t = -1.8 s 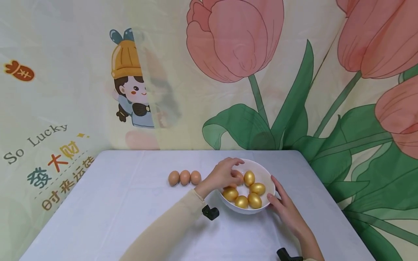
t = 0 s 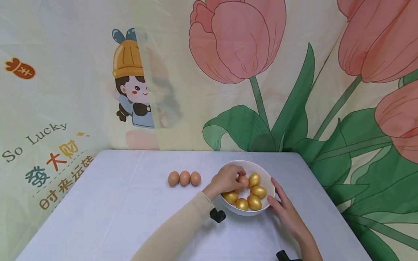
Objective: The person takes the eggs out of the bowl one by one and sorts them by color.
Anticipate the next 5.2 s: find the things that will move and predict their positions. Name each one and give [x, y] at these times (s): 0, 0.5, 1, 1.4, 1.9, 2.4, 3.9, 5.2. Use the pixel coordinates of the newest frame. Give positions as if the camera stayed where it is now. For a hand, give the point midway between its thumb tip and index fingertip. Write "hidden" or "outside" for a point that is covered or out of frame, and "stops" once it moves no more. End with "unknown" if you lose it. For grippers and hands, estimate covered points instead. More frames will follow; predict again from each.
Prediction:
brown egg: [242, 181] [245, 179] [246, 177] [247, 177] [246, 174] [221, 163] [159, 178] [163, 179]
left hand: [244, 182] [247, 179] [247, 178] [248, 177] [246, 175] [220, 164] [157, 179] [159, 179]

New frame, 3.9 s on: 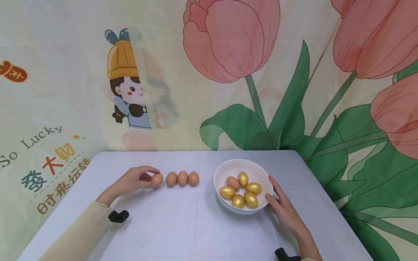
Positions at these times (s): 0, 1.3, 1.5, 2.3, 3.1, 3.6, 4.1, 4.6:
left hand: [155, 180] [157, 180] [157, 180] [155, 176] [193, 164] [228, 173] [238, 178] [241, 180]

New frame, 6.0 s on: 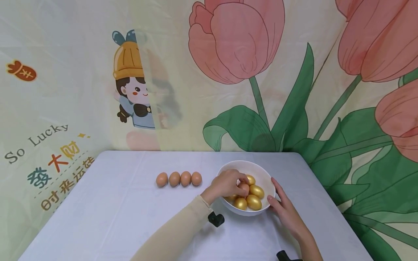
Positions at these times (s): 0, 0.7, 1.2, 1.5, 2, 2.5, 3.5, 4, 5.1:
brown egg: [243, 189] [245, 183] [233, 174] [209, 167] [177, 165] [155, 169] [152, 178] stops
left hand: [246, 189] [248, 184] [234, 175] [210, 168] [176, 165] [154, 169] [150, 178] stops

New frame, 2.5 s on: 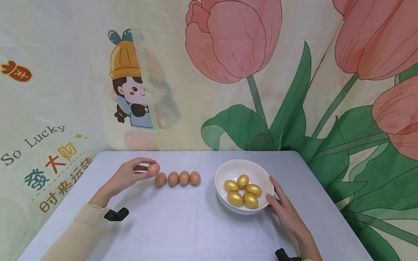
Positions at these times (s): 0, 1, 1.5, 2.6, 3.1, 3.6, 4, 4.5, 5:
brown egg: [153, 169] [150, 178] [152, 180] stops
left hand: [152, 169] [149, 178] [151, 179] [150, 179] [151, 173] [159, 165] [177, 161] [205, 160] [229, 166]

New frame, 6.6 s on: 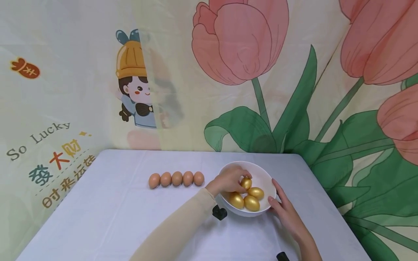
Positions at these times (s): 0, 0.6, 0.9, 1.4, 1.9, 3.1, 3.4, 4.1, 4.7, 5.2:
golden egg: [246, 183] [247, 184] [246, 184] [246, 181] [248, 179] [246, 171] [240, 168] [212, 170] [200, 186] [197, 192]
left hand: [248, 186] [247, 186] [247, 186] [247, 184] [249, 181] [246, 173] [239, 169] [210, 172] [199, 188] [197, 194]

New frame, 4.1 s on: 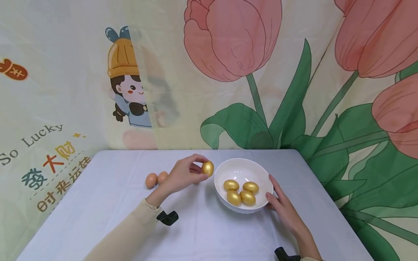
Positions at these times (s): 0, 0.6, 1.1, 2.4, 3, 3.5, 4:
golden egg: [208, 168] [197, 185] [194, 191] stops
left hand: [207, 171] [196, 186] [194, 192] [194, 191] [195, 182] [217, 175] [240, 178]

